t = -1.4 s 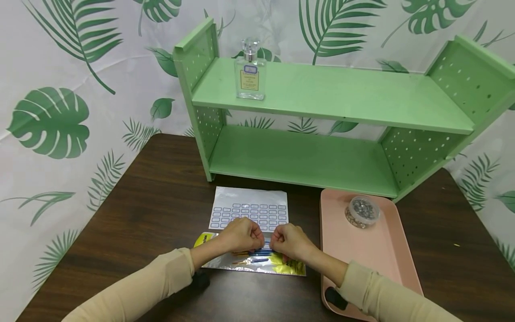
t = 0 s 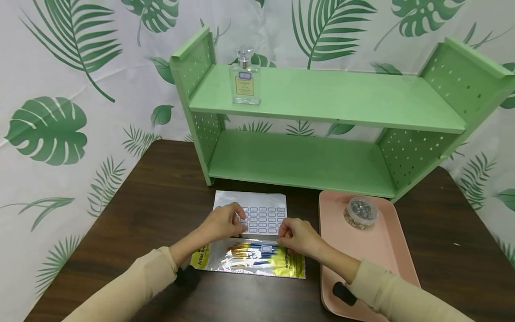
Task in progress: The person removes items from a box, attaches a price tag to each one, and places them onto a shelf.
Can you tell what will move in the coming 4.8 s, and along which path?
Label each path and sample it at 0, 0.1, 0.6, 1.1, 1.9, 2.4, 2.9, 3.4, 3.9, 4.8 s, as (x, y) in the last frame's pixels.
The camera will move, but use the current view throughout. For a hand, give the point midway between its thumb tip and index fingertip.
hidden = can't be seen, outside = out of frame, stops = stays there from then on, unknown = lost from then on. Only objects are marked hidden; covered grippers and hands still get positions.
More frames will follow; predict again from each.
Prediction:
pack of paintbrushes: (248, 258) (248, 258) (248, 258) (248, 257) (247, 257) (247, 255) (248, 255) (248, 254) (257, 235) (336, 92)
left hand: (247, 224) (241, 213) (197, 161) (200, 147) (206, 147) stops
right hand: (282, 240) (283, 240) (284, 245) (283, 247) (282, 250) (283, 250) (283, 251) (285, 251) (300, 234) (387, 103)

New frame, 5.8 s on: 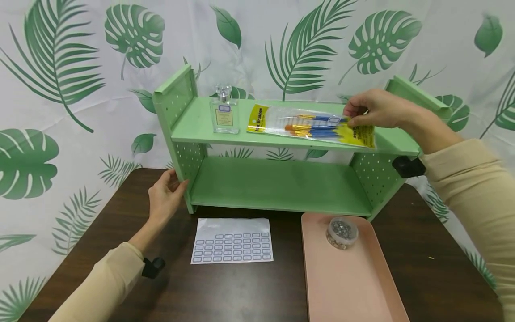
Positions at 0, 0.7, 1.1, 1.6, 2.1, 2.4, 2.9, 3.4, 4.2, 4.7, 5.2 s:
left hand: (187, 175) (187, 175) (187, 175) (187, 175) (187, 175) (187, 175) (187, 175) (187, 175) (187, 174) (186, 174) (183, 187)
right hand: (349, 123) (346, 124) (347, 125) (347, 125) (345, 125) (345, 124) (345, 122) (359, 107) (394, 189) (385, 240) (380, 247)

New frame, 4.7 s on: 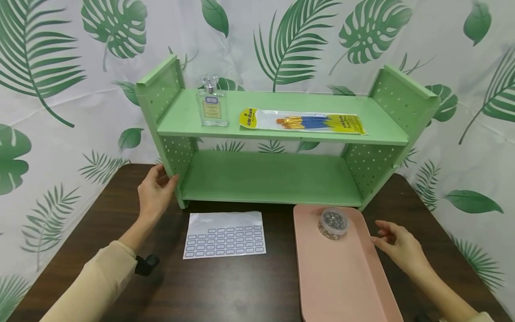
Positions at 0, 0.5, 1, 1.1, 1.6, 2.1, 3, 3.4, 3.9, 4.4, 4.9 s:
left hand: (175, 170) (172, 183) (210, 208) (224, 211) (294, 217) (323, 216) (336, 219) (336, 219) (336, 222) (339, 225) (334, 226)

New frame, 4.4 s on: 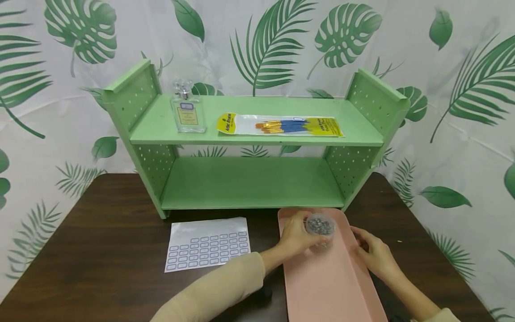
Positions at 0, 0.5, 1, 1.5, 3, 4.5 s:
round clear container of pins: (319, 229) (314, 233) (273, 237) (241, 262) (227, 278) (226, 282)
left hand: (322, 226) (317, 228) (274, 232) (242, 258) (227, 276) (208, 254)

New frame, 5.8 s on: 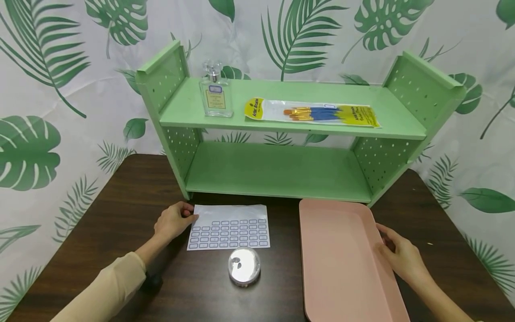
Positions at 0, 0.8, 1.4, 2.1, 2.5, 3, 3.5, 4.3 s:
left hand: (196, 214) (197, 215) (197, 215) (196, 215) (195, 214) (195, 213) (198, 211) (203, 206)
right hand: (379, 235) (379, 215) (278, 211) (269, 214) (268, 215) (271, 210) (271, 212) (237, 205)

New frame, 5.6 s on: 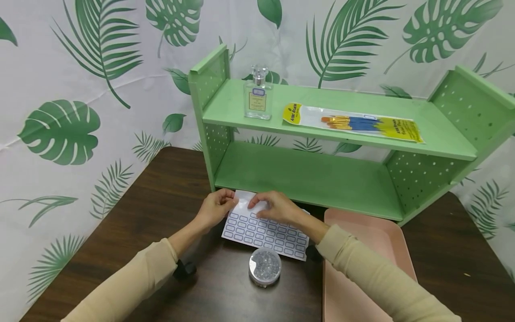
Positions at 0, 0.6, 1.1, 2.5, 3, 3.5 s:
white sheet of price labels: (267, 227) (268, 226) (268, 225) (268, 225) (265, 222) (256, 223)
small blue-bordered price sticker: (253, 216) (254, 214) (253, 214) (256, 213) (257, 210) (268, 204)
left hand: (240, 200) (240, 198) (240, 197) (240, 198) (235, 199) (228, 203)
right hand: (255, 213) (255, 212) (255, 212) (261, 213) (262, 208) (273, 204)

